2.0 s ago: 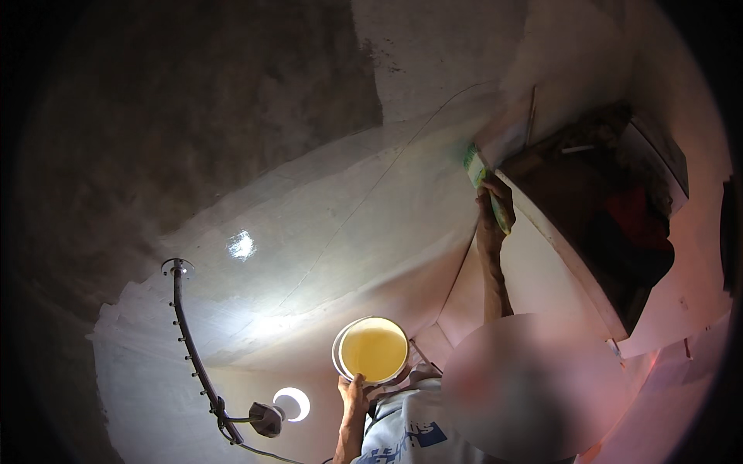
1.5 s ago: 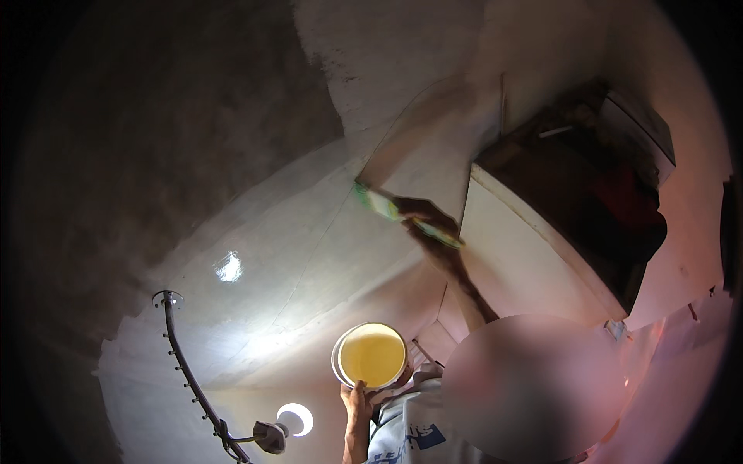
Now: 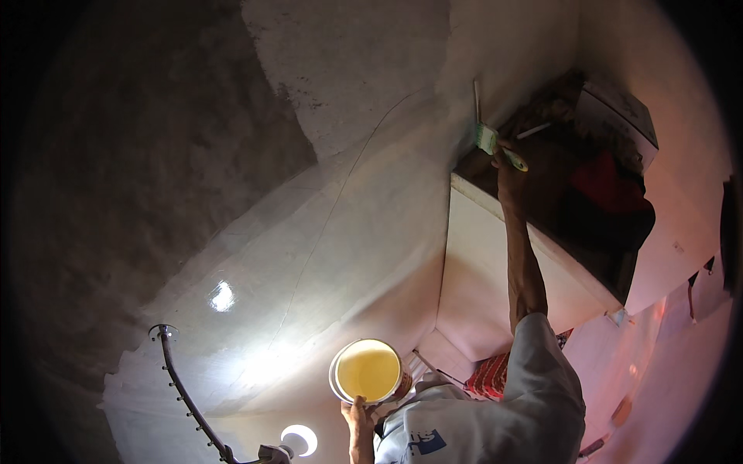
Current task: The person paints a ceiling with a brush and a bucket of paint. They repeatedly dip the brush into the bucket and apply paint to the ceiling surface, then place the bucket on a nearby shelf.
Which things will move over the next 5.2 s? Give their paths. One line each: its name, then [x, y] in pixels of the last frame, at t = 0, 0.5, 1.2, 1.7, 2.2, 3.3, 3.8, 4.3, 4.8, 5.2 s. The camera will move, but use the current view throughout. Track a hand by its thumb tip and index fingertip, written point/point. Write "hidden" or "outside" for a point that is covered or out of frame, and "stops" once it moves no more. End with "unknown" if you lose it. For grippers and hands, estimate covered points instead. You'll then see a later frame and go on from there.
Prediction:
green-bristled paintbrush: [498, 146] [481, 149] [480, 155] [494, 132] [496, 122] [456, 160] [497, 127] [410, 196] [483, 140] [414, 271]
right hand: [496, 150]/[499, 143] [473, 153]/[476, 147] [477, 154]/[482, 149] [486, 123]/[489, 123] [495, 124]/[496, 119] [458, 165]/[458, 157] [492, 133]/[494, 126] [416, 204]/[415, 191] [480, 148]/[482, 141] [416, 280]/[410, 268]

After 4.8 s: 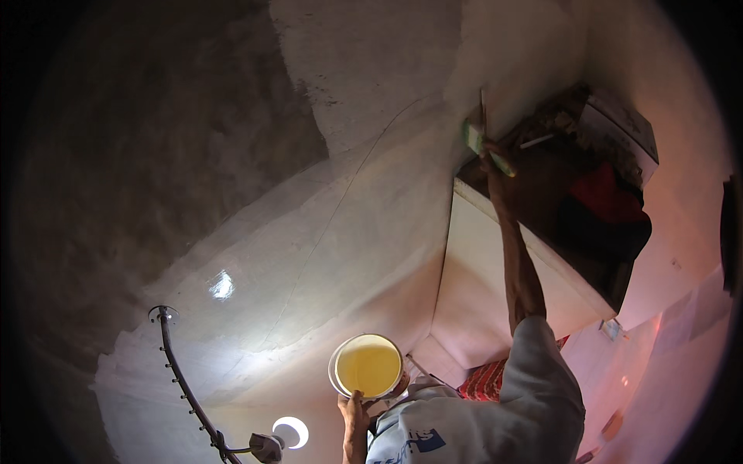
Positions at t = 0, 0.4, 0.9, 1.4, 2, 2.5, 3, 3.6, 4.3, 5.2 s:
red and white paint bucket: [368, 367] [372, 361] [392, 351] [424, 302] [502, 185] [539, 155] [538, 169] stops
green-bristled paintbrush: [486, 147] [413, 270] [469, 285] [582, 218] [598, 219] [607, 227] [602, 227] [597, 224] [567, 152] [566, 153]
left hand: [359, 391]/[353, 383] [362, 388]/[357, 378] [375, 375]/[372, 360] [396, 332]/[392, 316] [470, 207]/[464, 199] [523, 152]/[516, 148] [525, 161]/[520, 154] [511, 214]/[503, 196] [512, 227]/[506, 204] [517, 228]/[514, 206]
right hand: [483, 155]/[485, 148] [416, 278]/[411, 266] [471, 279]/[474, 277] [585, 250]/[584, 231] [577, 234]/[586, 221] [583, 237]/[599, 226] [580, 237]/[597, 227] [578, 237]/[593, 225] [566, 160]/[563, 148] [529, 232]/[535, 228]

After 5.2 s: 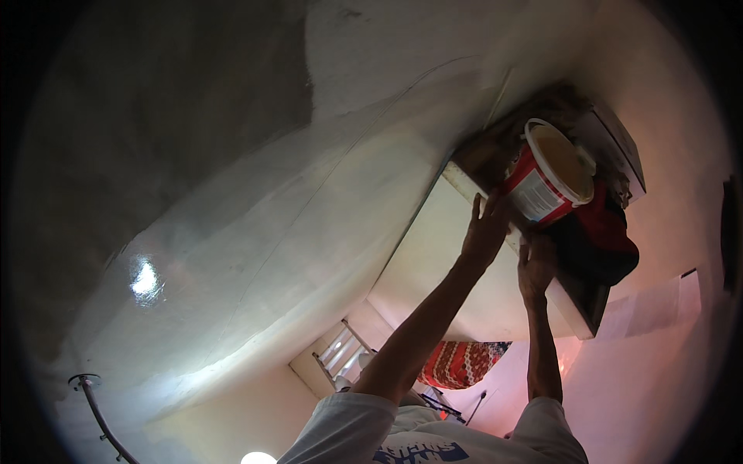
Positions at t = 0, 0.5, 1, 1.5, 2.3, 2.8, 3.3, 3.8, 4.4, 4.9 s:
thin pale stick: [499, 96] [499, 96] [499, 96] [494, 117] [492, 123] [486, 123] [485, 123] [485, 128] [478, 126] [478, 131]
left hand: [505, 229]/[506, 204] [509, 231]/[513, 205] [502, 228]/[508, 204] [505, 82]/[504, 81] [506, 85]/[506, 84] [503, 90]/[498, 85] [494, 95]/[494, 93] [489, 104]/[489, 104] [473, 104]/[475, 103] [470, 114]/[470, 110]
right hand: [523, 240]/[530, 237] [523, 237]/[534, 238] [514, 236]/[528, 237] [507, 232]/[523, 237] [507, 232]/[522, 240] [504, 231]/[521, 238] stops

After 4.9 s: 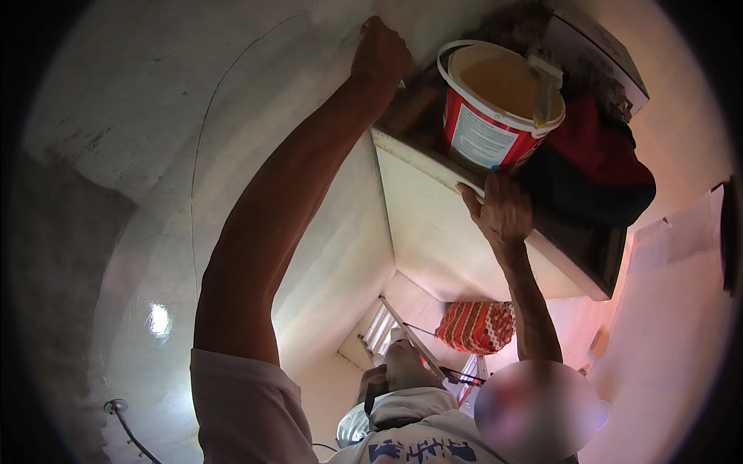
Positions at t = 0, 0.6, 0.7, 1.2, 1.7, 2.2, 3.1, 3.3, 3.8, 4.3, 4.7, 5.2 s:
left hand: [383, 69]/[384, 65] [376, 65]/[375, 69] [380, 65]/[382, 65] [391, 65]/[394, 62] [406, 57]/[403, 45] [403, 64]/[401, 43] [387, 28]/[384, 28] [385, 22]/[381, 21] [394, 28]/[400, 17] [410, 19]/[417, 9] [402, 16]/[408, 10] [392, 10]/[392, 9]
right hand: [463, 189]/[491, 190] [464, 190]/[492, 194] [464, 189]/[493, 194] [468, 186]/[496, 195] [471, 182]/[498, 191] [472, 178]/[498, 190] [476, 171]/[501, 174] [477, 168]/[502, 169] [480, 166]/[512, 176] [493, 160]/[508, 174] [496, 161]/[507, 172] [492, 158]/[502, 176]

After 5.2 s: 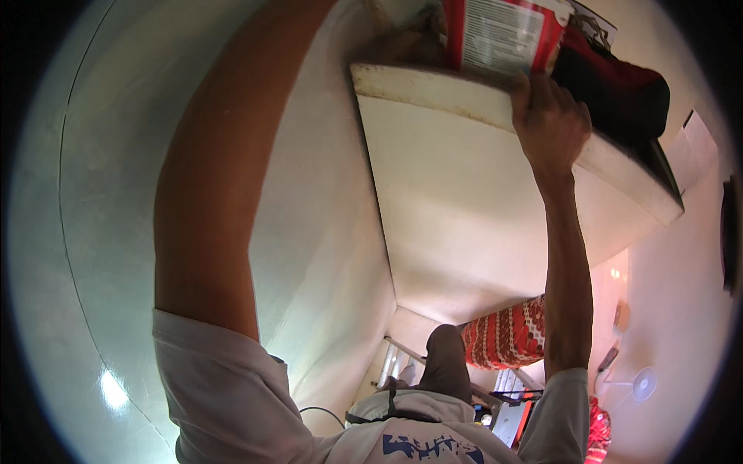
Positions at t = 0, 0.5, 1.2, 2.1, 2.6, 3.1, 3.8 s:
left hand: outside outside [353, 218]/[358, 176] [399, 198]/[376, 171] [406, 177]/[378, 167] [401, 181]/[374, 166] [387, 217]/[383, 172]
right hand: [517, 74]/[533, 97] [513, 71]/[528, 95] [509, 77]/[522, 96] [523, 87]/[532, 90] [676, 187]/[684, 178] [672, 181]/[681, 169] [676, 171]/[672, 163]

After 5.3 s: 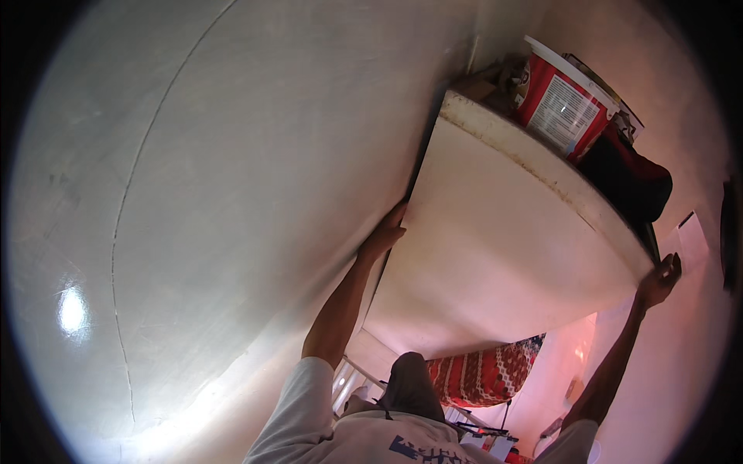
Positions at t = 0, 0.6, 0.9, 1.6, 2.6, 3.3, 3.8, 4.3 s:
left hand: [402, 235]/[406, 202] [397, 236]/[408, 202] [397, 237]/[407, 203] [399, 237]/[406, 202] [398, 237]/[406, 202] [399, 237]/[406, 201] [402, 240]/[402, 202] [487, 235]/[497, 222]
right hand: [671, 253]/[676, 252] [474, 54]/[483, 51] [472, 53]/[480, 53] [609, 175]/[610, 163] [646, 243]/[649, 235] stops

